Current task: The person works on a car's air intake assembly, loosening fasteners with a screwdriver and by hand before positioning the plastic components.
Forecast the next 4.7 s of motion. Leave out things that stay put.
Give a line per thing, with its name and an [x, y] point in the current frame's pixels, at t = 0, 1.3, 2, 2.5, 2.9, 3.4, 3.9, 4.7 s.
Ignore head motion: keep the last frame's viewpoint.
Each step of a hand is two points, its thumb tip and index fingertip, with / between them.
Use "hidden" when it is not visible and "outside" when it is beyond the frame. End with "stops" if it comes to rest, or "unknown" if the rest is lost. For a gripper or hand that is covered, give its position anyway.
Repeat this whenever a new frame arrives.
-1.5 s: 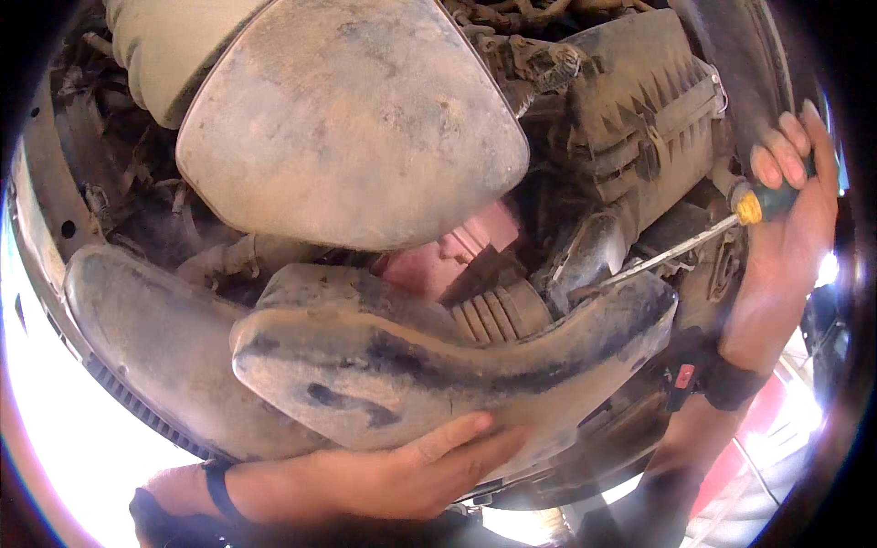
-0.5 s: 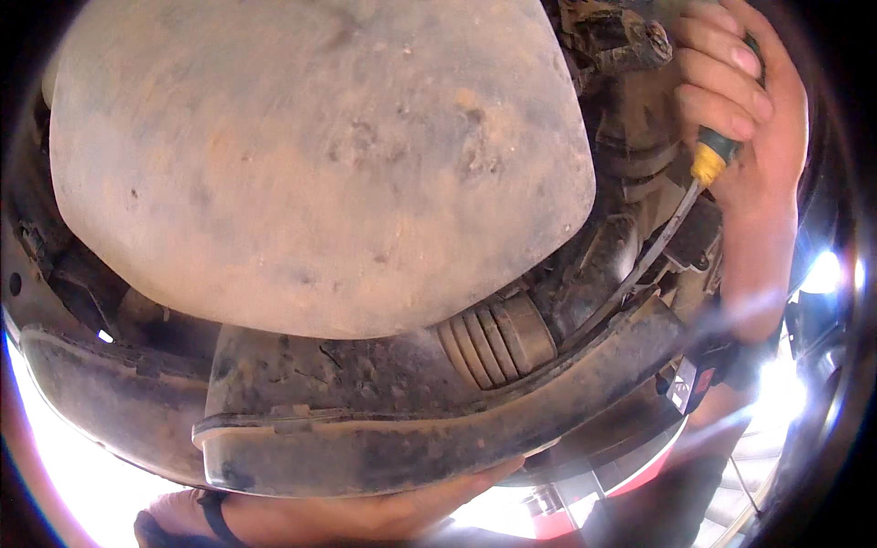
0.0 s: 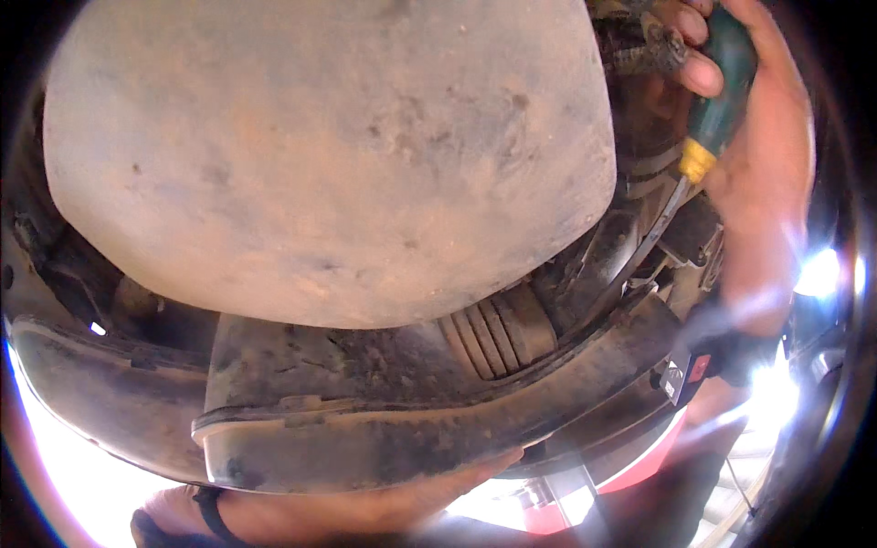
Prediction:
green and yellow screwdriver: [687, 182] [685, 250] [683, 304] [608, 282] [625, 268] [628, 262] [633, 247] [597, 403]
right hand: [742, 25]/[739, 41] [771, 188]/[760, 190] [747, 327]/[741, 328] [670, 309]/[661, 295] [687, 286]/[674, 267] [696, 274]/[684, 259] [690, 264]/[684, 252] [662, 352]/[639, 319]

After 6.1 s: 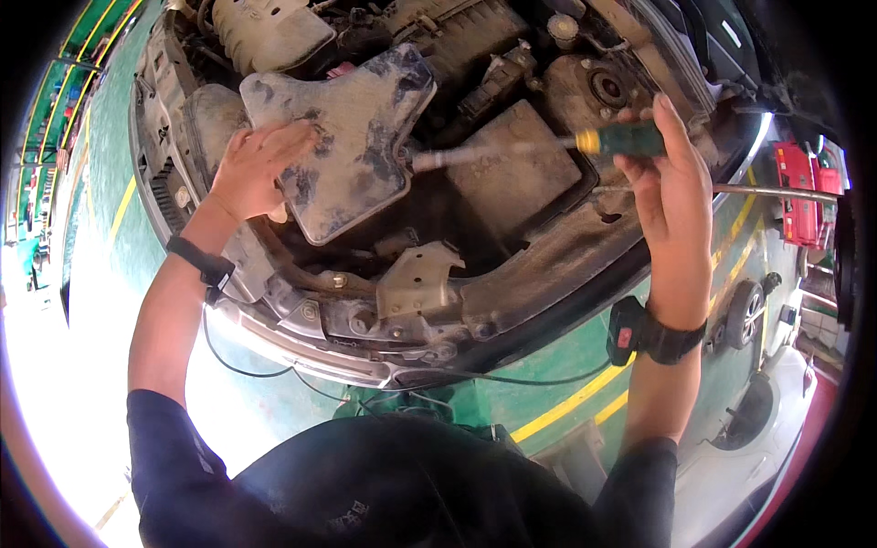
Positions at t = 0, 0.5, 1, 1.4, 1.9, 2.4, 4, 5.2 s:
green and yellow screwdriver: [562, 144] outside [362, 21] [313, 224] [432, 367] [350, 442] outside [474, 84]
left hand: [274, 188]/[313, 135] [289, 192]/[268, 150] [298, 198]/[272, 179] [290, 180]/[270, 182] [299, 174]/[266, 195] [299, 166]/[268, 191] [278, 215]/[271, 195] [209, 254]/[211, 245]
right hand: [666, 100]/[643, 110] outside outside [286, 186]/[282, 180] [408, 409]/[410, 396] [378, 447]/[372, 434] outside [471, 96]/[473, 98]

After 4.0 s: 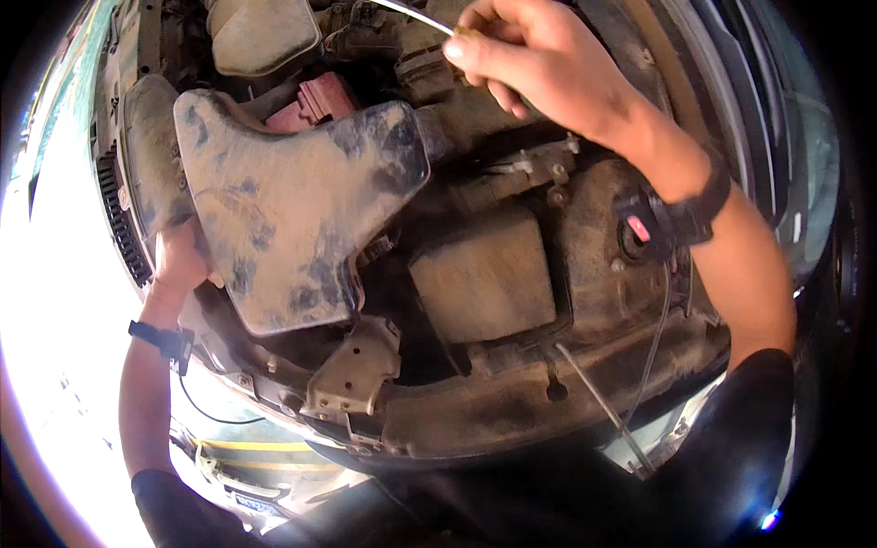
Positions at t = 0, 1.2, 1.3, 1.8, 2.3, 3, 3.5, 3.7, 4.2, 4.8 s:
green and yellow screwdriver: [449, 32] [480, 177] [472, 184] [501, 167] [507, 160] [452, 243] [455, 227] [457, 221] [427, 214] [418, 221]
left hand: [219, 243]/[214, 215] [150, 256]/[153, 240] [146, 254]/[154, 241] [182, 262]/[179, 237] [194, 270]/[188, 246] [161, 272]/[152, 244] [160, 257]/[159, 230] [171, 258]/[179, 233] [188, 253]/[192, 236] [155, 235]/[186, 226]
right hand: [455, 43]/[476, 59] [468, 202]/[469, 201] [467, 206]/[466, 211] [513, 188]/[511, 188] [520, 176]/[549, 189] [465, 260]/[486, 262] [468, 239]/[490, 234] [479, 227]/[500, 229] [453, 234]/[478, 234] [430, 230]/[448, 253]

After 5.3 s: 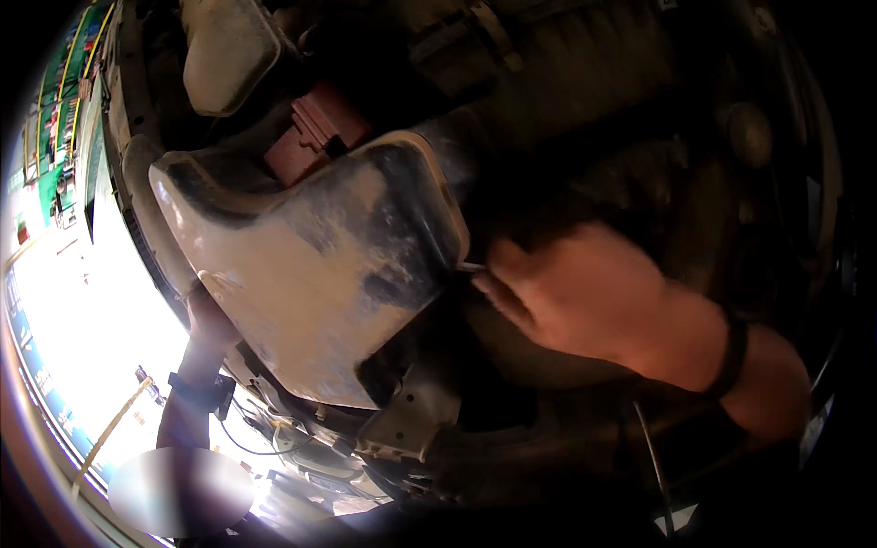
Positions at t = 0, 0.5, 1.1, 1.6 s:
green and yellow screwdriver: [477, 269] [511, 252] [529, 261] [487, 247]
left hand: [241, 296]/[242, 274] [262, 301]/[252, 269] [265, 298]/[256, 267] [269, 303]/[259, 264]
right hand: [494, 279]/[518, 273] [526, 271]/[562, 267] [521, 280]/[564, 277] [475, 265]/[526, 264]

